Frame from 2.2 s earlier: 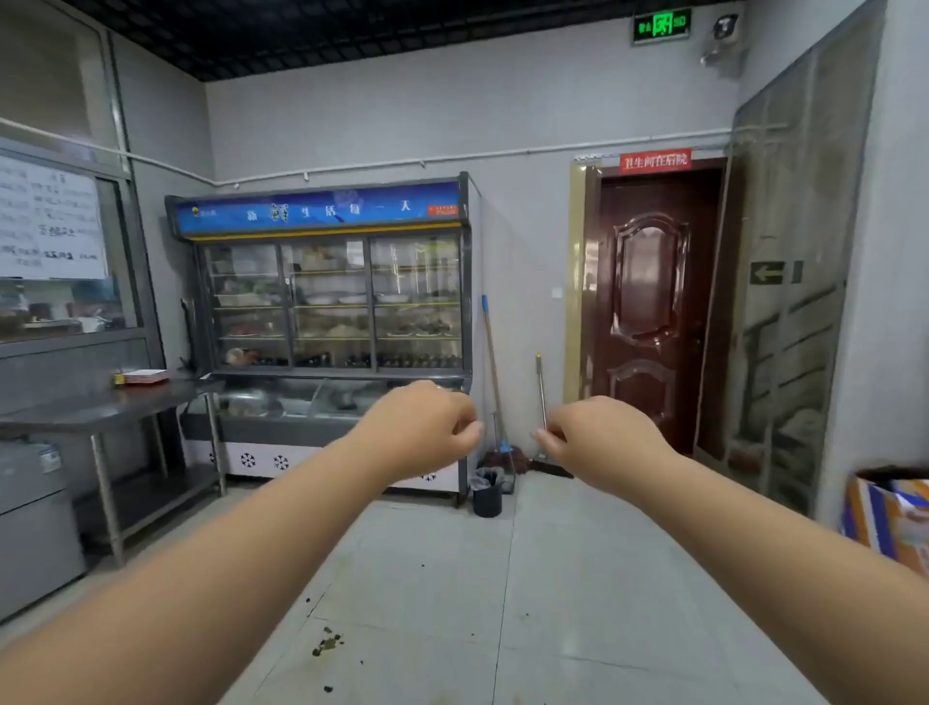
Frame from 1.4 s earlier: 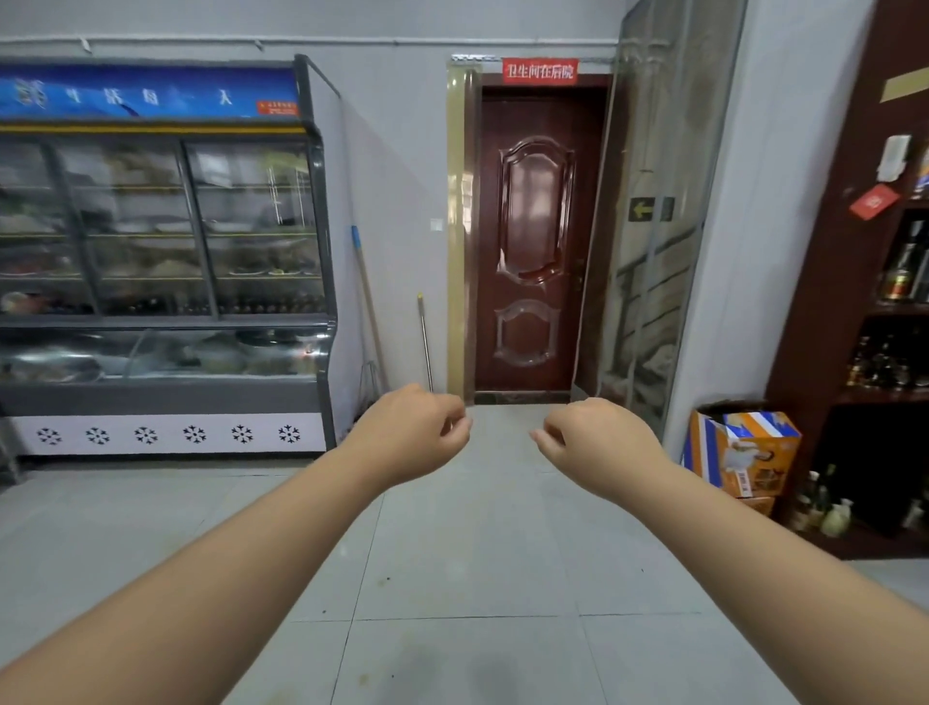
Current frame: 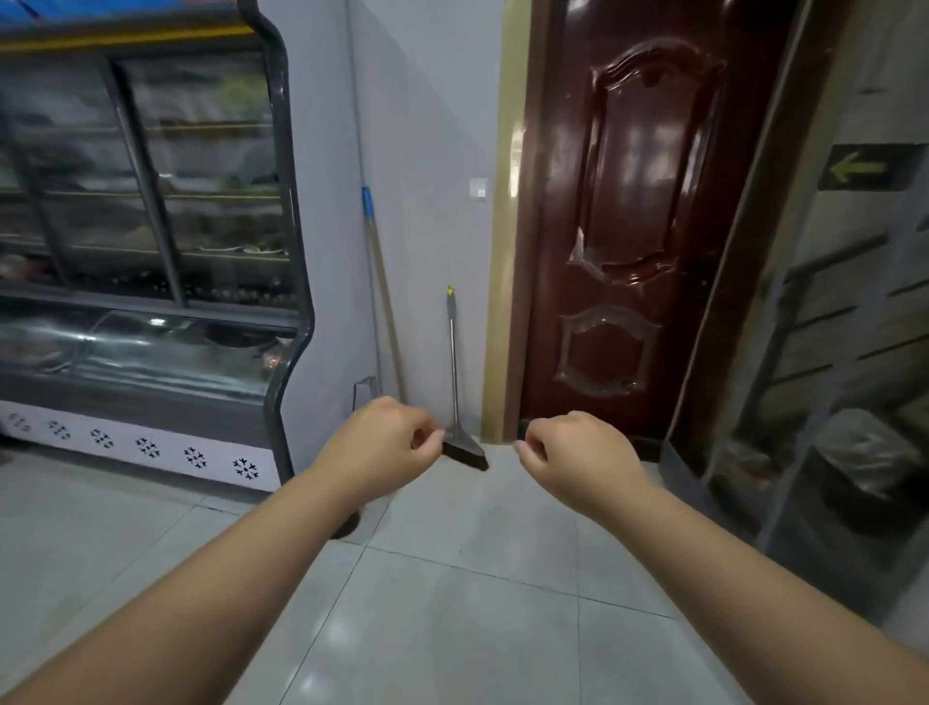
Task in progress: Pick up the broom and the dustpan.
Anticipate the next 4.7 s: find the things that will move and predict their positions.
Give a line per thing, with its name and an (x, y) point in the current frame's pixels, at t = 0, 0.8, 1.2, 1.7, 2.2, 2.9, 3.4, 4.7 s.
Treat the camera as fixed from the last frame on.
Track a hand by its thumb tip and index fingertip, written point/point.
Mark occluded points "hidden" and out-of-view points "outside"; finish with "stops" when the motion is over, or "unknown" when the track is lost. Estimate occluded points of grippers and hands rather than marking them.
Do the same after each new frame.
grey broom with yellow hanging loop: (454, 381) (454, 381) (454, 381) (454, 381) (454, 381) (454, 381) (446, 378) (410, 406)
left hand: (439, 420)/(423, 437) (458, 335)/(450, 344) (473, 339)/(469, 347) (463, 339)/(467, 344) (457, 332)/(463, 330) (450, 321)/(458, 317) (443, 327)/(451, 324) (422, 352)/(423, 348)
right hand: (512, 429)/(530, 444) (491, 339)/(498, 347) (498, 341)/(505, 345) (485, 340)/(494, 336) (470, 329)/(477, 328) (450, 330)/(457, 337) (440, 332)/(442, 335) (420, 317)/(438, 335)

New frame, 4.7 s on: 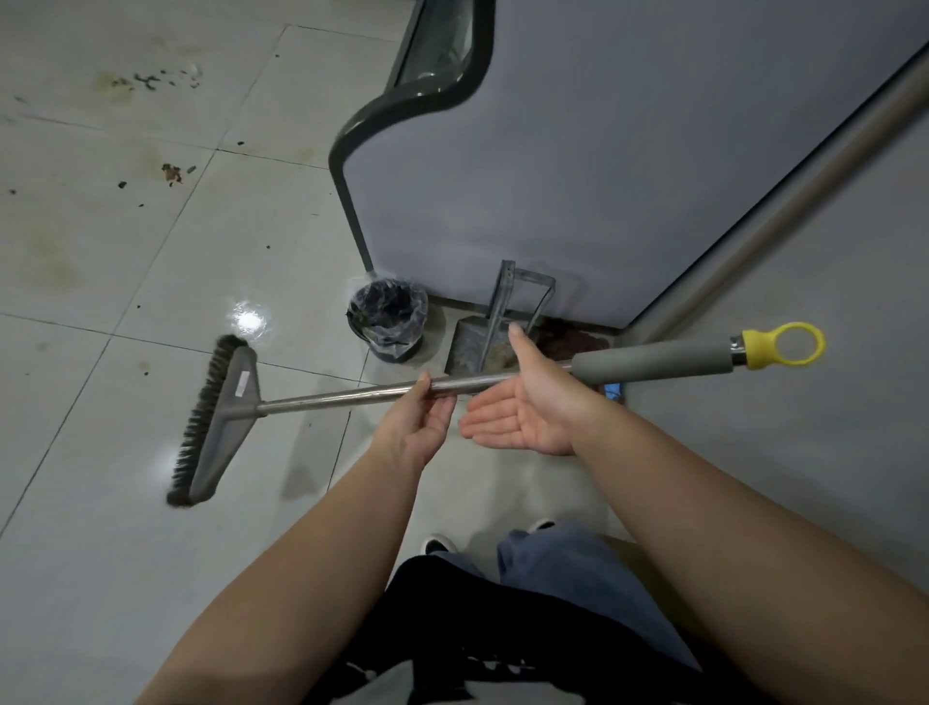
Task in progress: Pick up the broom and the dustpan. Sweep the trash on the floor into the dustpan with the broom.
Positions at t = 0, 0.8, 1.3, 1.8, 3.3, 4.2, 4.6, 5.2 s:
grey broom with yellow hanging loop: (472, 384) (519, 433) (544, 440) (542, 450) (464, 313) (293, 293) (303, 242) (271, 240)
grey metal dustpan: (493, 331) (493, 331) (493, 331) (520, 327) (220, 490) (138, 509) (88, 389) (19, 355)
left hand: (432, 373)/(443, 372) (504, 365)/(519, 377) (496, 302)/(500, 317) (535, 266)/(531, 283) (101, 386)/(84, 422) outside outside outside
right hand: (509, 324)/(461, 410) (528, 354)/(551, 383) (542, 373)/(560, 381) (562, 371)/(576, 386) (390, 309)/(394, 301) (155, 261)/(144, 246) (152, 181)/(142, 171) (111, 183)/(110, 165)

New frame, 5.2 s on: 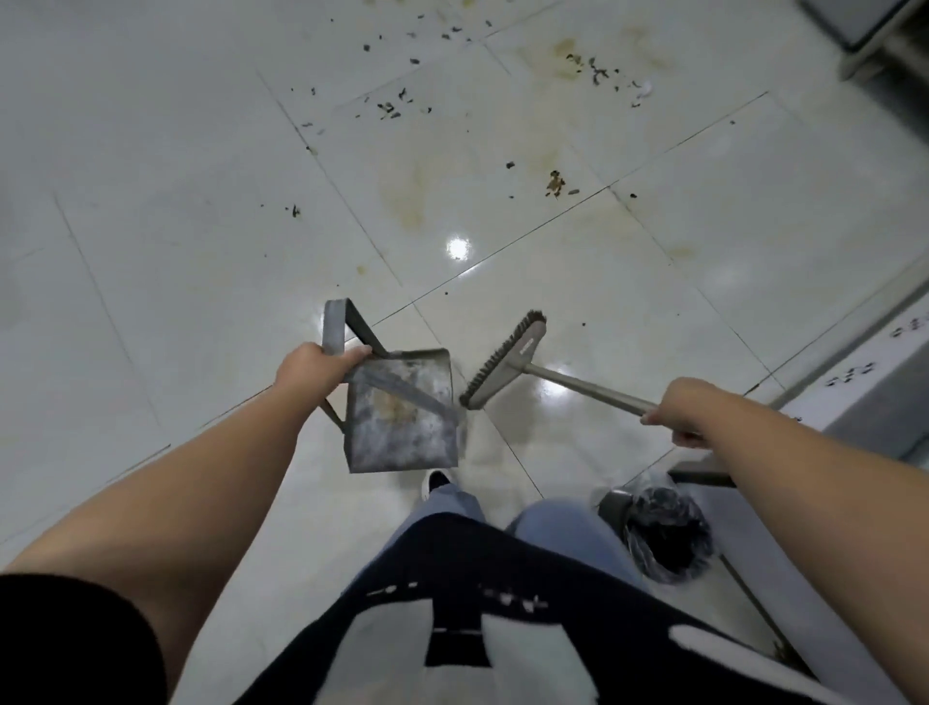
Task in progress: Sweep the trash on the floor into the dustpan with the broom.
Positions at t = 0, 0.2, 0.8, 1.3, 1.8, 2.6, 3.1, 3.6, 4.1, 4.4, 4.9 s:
grey broom with yellow hanging loop: (639, 407) (587, 355) (493, 292) (465, 237) (503, 322) (460, 311) (451, 333) (534, 178) (606, 147) (647, 182) (623, 218)
grey metal dustpan: (395, 404) (376, 389) (361, 389) (357, 404) (354, 415) (349, 420) (334, 426) (386, 313) (425, 184) (449, 132) (495, 110)
left hand: (369, 342)/(341, 375) (335, 345)/(325, 371) (316, 397)/(334, 398) (312, 420)/(323, 420) (311, 439)/(326, 470) (343, 426)/(343, 467) (329, 429)/(322, 472) (388, 312)/(367, 344) (430, 186)/(403, 214) (451, 138)/(430, 157) (488, 106)/(464, 116)
right hand: (647, 423)/(679, 433) (601, 366)/(617, 366) (499, 288)/(502, 290) (477, 223)/(495, 205) (496, 325)/(515, 330) (440, 320)/(451, 313) (432, 344)/(441, 335) (519, 185)/(526, 180) (596, 153)/(596, 144) (639, 187)/(643, 180) (620, 217)/(622, 207)

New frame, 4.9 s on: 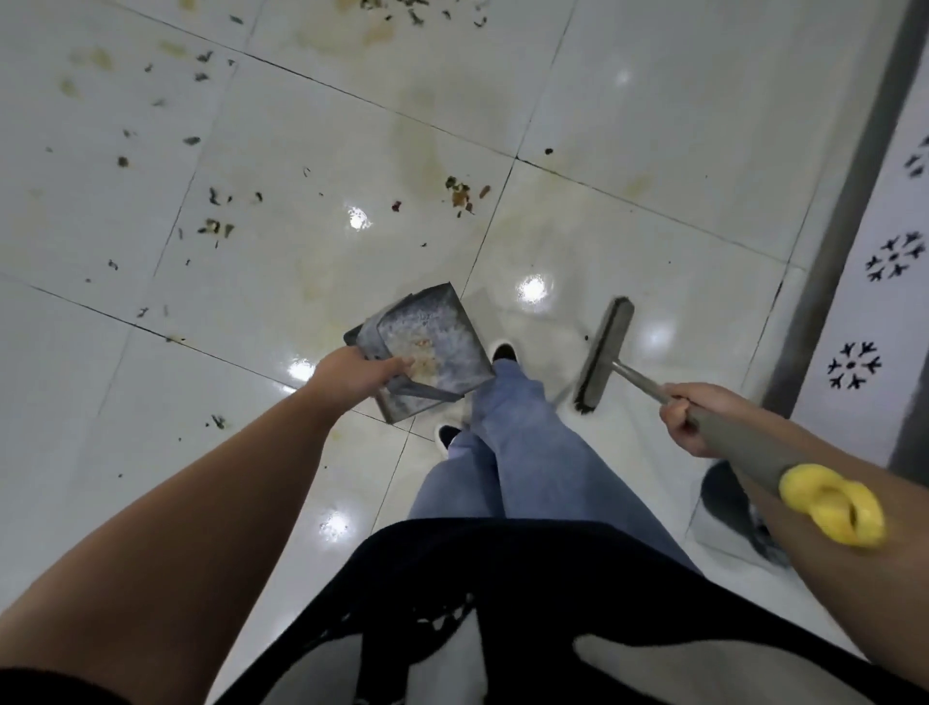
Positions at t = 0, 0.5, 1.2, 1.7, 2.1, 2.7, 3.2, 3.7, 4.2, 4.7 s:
grey broom with yellow hanging loop: (675, 404) (570, 227) (270, 264) (57, 402) outside (10, 421) outside outside outside outside
grey metal dustpan: (421, 349) (372, 271) (114, 344) (13, 606) (54, 657) (48, 687) outside outside outside outside
left hand: (412, 358)/(387, 379) (358, 277)/(336, 306) (106, 368)/(122, 404) outside/(38, 647) (55, 647)/(102, 673) (54, 672)/outside outside outside outside outside
right hand: (661, 388)/(669, 397) (557, 213)/(569, 216) (260, 276)/(262, 270) (58, 425)/(51, 412) (7, 508)/outside (19, 433)/outside outside outside outside outside

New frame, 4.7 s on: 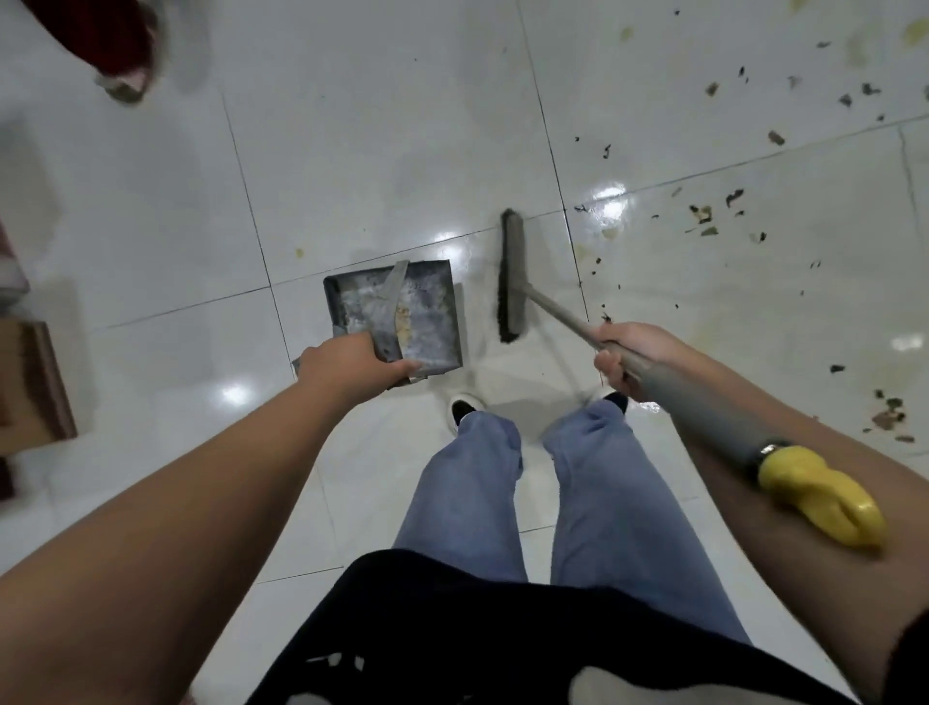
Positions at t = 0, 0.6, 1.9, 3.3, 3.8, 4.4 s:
grey broom with yellow hanging loop: (613, 349) outside (857, 182) outside outside outside
grey metal dustpan: (396, 317) (610, 277) (513, 49) outside outside outside
scattered food scraps: (708, 215) (708, 215) (708, 215) (738, 213) (737, 226) (737, 226)
left hand: (419, 358)/(374, 364) (627, 313)/(589, 320) (534, 107)/(492, 113) (594, 47)/(545, 50) outside outside
right hand: (587, 333)/(598, 343) outside (835, 161)/(831, 173) outside outside outside

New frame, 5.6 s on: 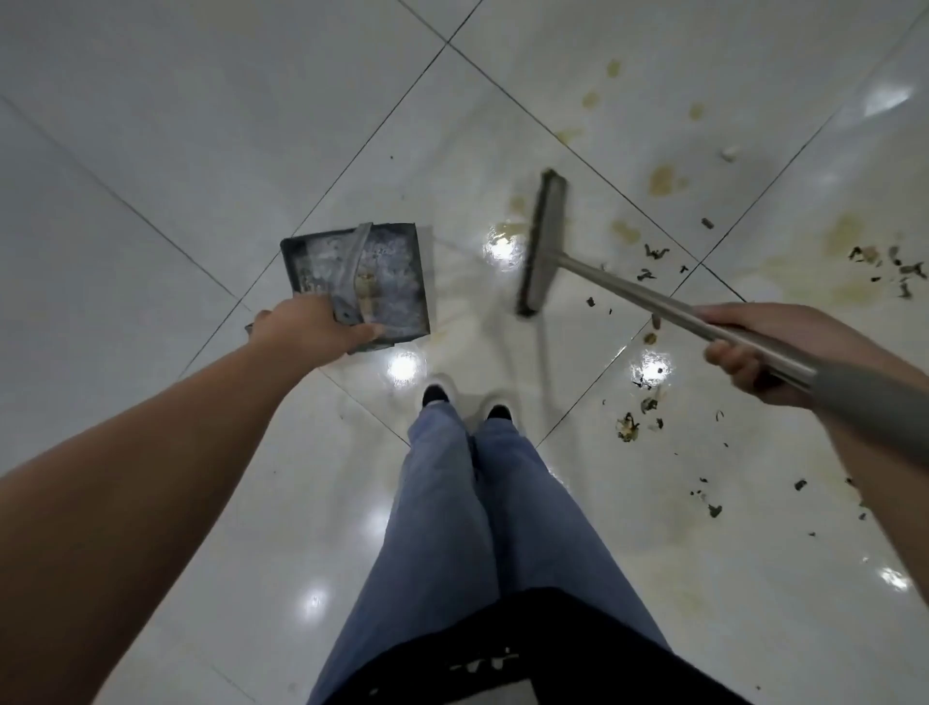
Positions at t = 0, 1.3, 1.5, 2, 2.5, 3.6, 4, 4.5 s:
grey broom with yellow hanging loop: (704, 327) (815, 328) (898, 383) outside outside outside outside (910, 617)
grey metal dustpan: (359, 283) (606, 172) (648, 162) (721, 110) (749, 1) (903, 90) (906, 265) (671, 432)
left hand: (376, 321)/(331, 315) (607, 214)/(551, 191) (649, 196)/(591, 172) (712, 138)/(658, 125) (767, 22)/(707, 18) (889, 131)/(850, 99) (890, 308)/(855, 279) (694, 461)/(615, 409)
right hand: (686, 311)/(685, 327) (798, 299)/(793, 314) (894, 366)/(893, 386) outside (928, 89)/outside outside outside (888, 600)/(883, 603)

